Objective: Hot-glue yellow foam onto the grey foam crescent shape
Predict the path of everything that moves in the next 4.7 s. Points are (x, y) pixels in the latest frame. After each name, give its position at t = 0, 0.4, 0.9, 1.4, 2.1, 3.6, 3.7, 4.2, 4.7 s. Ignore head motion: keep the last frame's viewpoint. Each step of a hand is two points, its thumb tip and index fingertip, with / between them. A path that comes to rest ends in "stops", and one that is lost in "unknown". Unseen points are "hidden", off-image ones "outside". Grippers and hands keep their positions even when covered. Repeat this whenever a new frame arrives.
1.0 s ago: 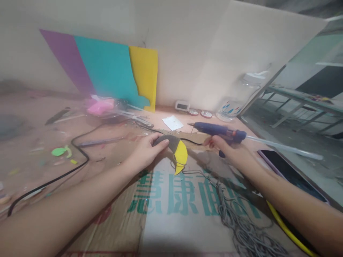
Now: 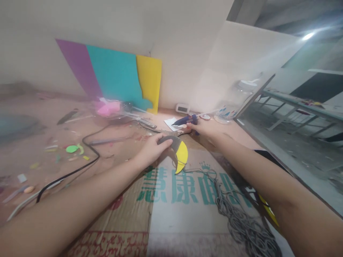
grey and yellow foam crescent: (179, 148) (179, 147) (177, 142) (179, 143) (179, 145) (181, 155) stops
loose grey yarn: (236, 216) (236, 216) (235, 216) (234, 213) (234, 213) (234, 214) (233, 213) (228, 208) (229, 207)
left hand: (173, 140)/(171, 143) (173, 140)/(171, 143) (170, 136)/(167, 140) (172, 137)/(170, 141) (177, 142)/(176, 142) (181, 150)/(176, 157) (180, 147)/(175, 157) (180, 149)/(173, 156) (182, 150)/(174, 158)
right hand: (188, 124)/(190, 125) (199, 128)/(202, 125) (183, 158)/(188, 155) (183, 159)/(182, 162) (184, 149)/(181, 153) (187, 151)/(186, 154) (187, 149)/(188, 153) (190, 147)/(195, 156) (187, 148)/(190, 154)

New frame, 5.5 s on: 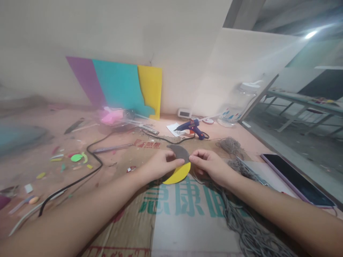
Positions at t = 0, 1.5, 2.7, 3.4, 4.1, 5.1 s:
loose grey yarn: (240, 223) (241, 224) (242, 224) (245, 227) (246, 230) (238, 217)

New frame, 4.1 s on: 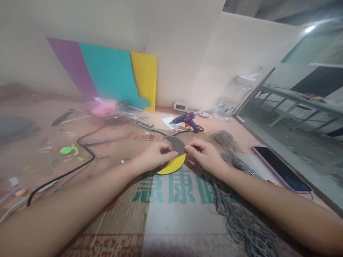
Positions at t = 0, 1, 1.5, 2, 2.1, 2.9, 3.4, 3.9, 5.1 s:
loose grey yarn: (233, 213) (226, 201) (226, 201) (226, 201) (226, 201) (237, 218) stops
left hand: (180, 154)/(172, 159) (176, 148)/(169, 154) (177, 148)/(169, 155) (178, 147)/(169, 155) (178, 147)/(170, 155) (179, 150)/(171, 156) (179, 151)/(169, 158) (178, 149)/(169, 158) (172, 139)/(172, 149)

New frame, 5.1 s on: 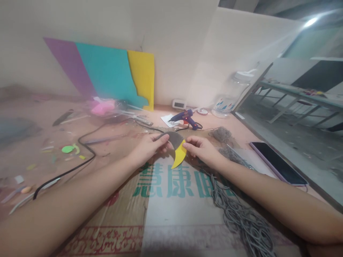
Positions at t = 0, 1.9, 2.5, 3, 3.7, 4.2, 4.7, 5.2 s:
grey and yellow foam crescent: (178, 146) (173, 135) (173, 135) stops
blue hot glue gun: (185, 116) (185, 115) (198, 105) (206, 139) (201, 144) stops
loose grey yarn: (232, 208) (222, 197) stops
left hand: (170, 135)/(170, 146) (170, 136)/(167, 139) (170, 136)/(167, 138) stops
right hand: (181, 145)/(184, 147) (184, 124)/(186, 119) (193, 113)/(189, 115) (197, 144)/(197, 147) (191, 150)/(197, 149) stops

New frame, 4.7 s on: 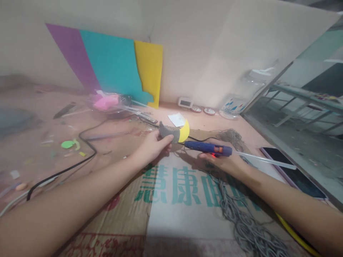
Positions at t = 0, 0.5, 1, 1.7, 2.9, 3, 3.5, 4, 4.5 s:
blue hot glue gun: (211, 148) (211, 147) (212, 146) (214, 144) (215, 142) (216, 141) (245, 114) (218, 111) (193, 113)
right hand: (199, 153)/(204, 152) (199, 153)/(206, 153) (200, 151)/(206, 152) (202, 149)/(210, 151) (204, 146)/(209, 148) (205, 145)/(208, 147) (232, 120)/(223, 125) (211, 119)/(212, 125) (192, 116)/(193, 118)

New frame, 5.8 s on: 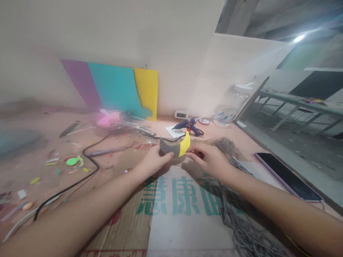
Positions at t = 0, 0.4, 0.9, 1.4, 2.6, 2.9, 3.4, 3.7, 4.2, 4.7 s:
grey and yellow foam crescent: (177, 149) (180, 149) (178, 156) (179, 166) (180, 156) stops
loose grey yarn: (236, 223) (236, 223) (238, 223) (239, 224) (240, 225) (241, 225) stops
left hand: (174, 155)/(171, 154) (173, 152)/(171, 156) (174, 154)/(171, 156) (172, 159)/(172, 161) (185, 165)/(182, 162) (182, 163)/(178, 167) stops
right hand: (188, 155)/(186, 155) (192, 150)/(190, 150) (193, 149)/(191, 150) (190, 154)/(189, 157) (187, 155)/(188, 158) (192, 148)/(189, 154) (187, 156)/(187, 155) (189, 152)/(189, 155) (213, 128)/(210, 140) (195, 143)/(193, 147)

